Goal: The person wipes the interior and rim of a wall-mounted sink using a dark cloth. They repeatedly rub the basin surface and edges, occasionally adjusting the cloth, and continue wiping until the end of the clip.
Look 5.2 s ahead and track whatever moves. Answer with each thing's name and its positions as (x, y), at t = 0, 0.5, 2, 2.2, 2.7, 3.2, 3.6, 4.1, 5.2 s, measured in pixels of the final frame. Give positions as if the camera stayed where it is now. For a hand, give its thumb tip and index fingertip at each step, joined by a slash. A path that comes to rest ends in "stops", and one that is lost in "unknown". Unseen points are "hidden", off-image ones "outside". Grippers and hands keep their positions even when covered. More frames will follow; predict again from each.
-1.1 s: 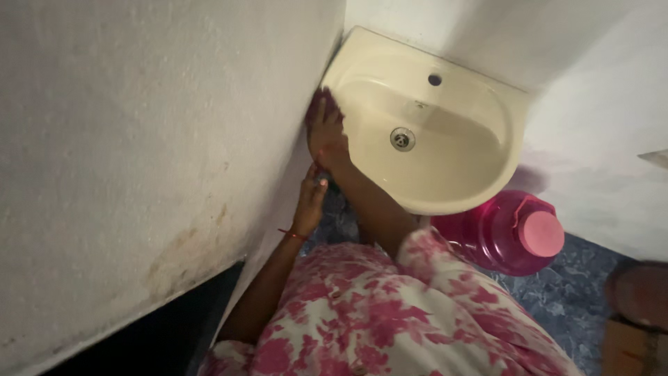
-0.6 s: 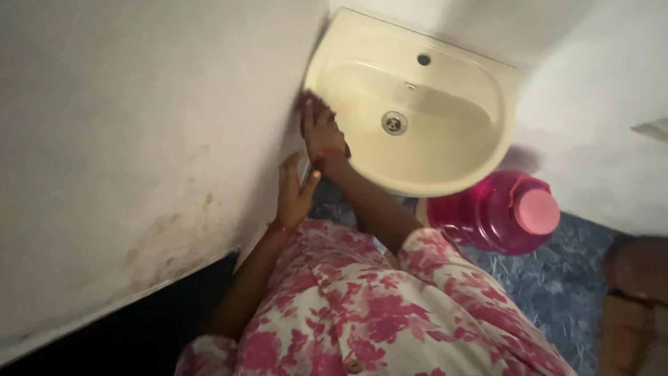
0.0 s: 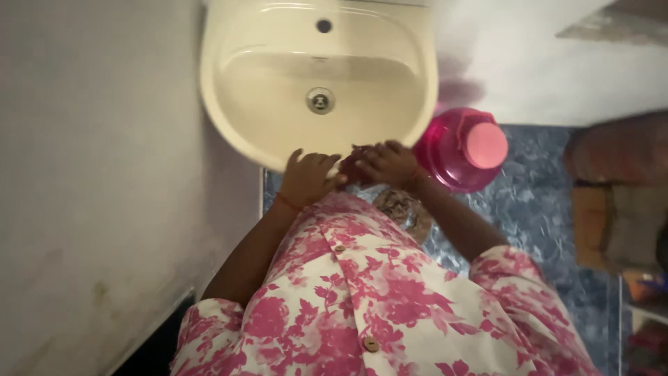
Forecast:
dark maroon cloth: (358, 165) (415, 103) (398, 136) (404, 79) (406, 97) (381, 165) (315, 180) (237, 141) (321, 183)
left hand: (343, 178)/(337, 157) (345, 190)/(341, 165) (387, 188)/(378, 157) (386, 185)/(377, 156) (385, 184)/(375, 154) (373, 220)/(375, 205) (303, 194)/(308, 184) (219, 118)/(187, 110) (254, 154)/(231, 134)
right hand: (361, 177)/(357, 158) (421, 109)/(409, 93) (411, 119)/(428, 103) (418, 63)/(428, 51) (409, 92)/(431, 69) (389, 158)/(367, 154) (332, 165)/(305, 173) (313, 184)/(305, 175) (322, 178)/(310, 170)

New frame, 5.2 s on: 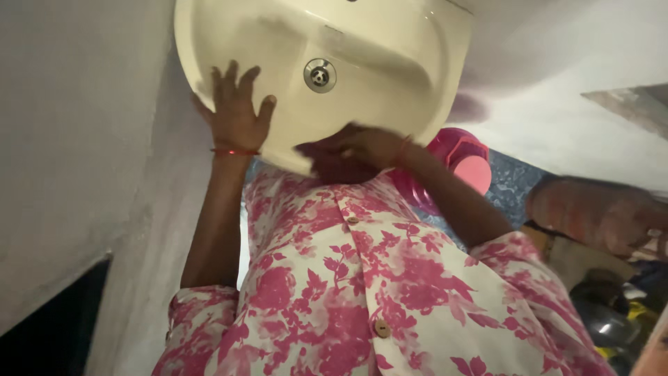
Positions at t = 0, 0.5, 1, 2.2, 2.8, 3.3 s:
dark maroon cloth: (336, 159) (296, 112) (356, 93) (331, 135) (336, 91) (342, 92)
left hand: (276, 105)/(257, 74) (276, 102)/(250, 74) (278, 104)/(254, 82) (278, 111)/(266, 100) stops
right hand: (340, 154)/(328, 142) (284, 129)/(262, 98) (351, 105)/(364, 84) (333, 150)/(325, 133) (340, 109)/(331, 83) (343, 105)/(331, 83)

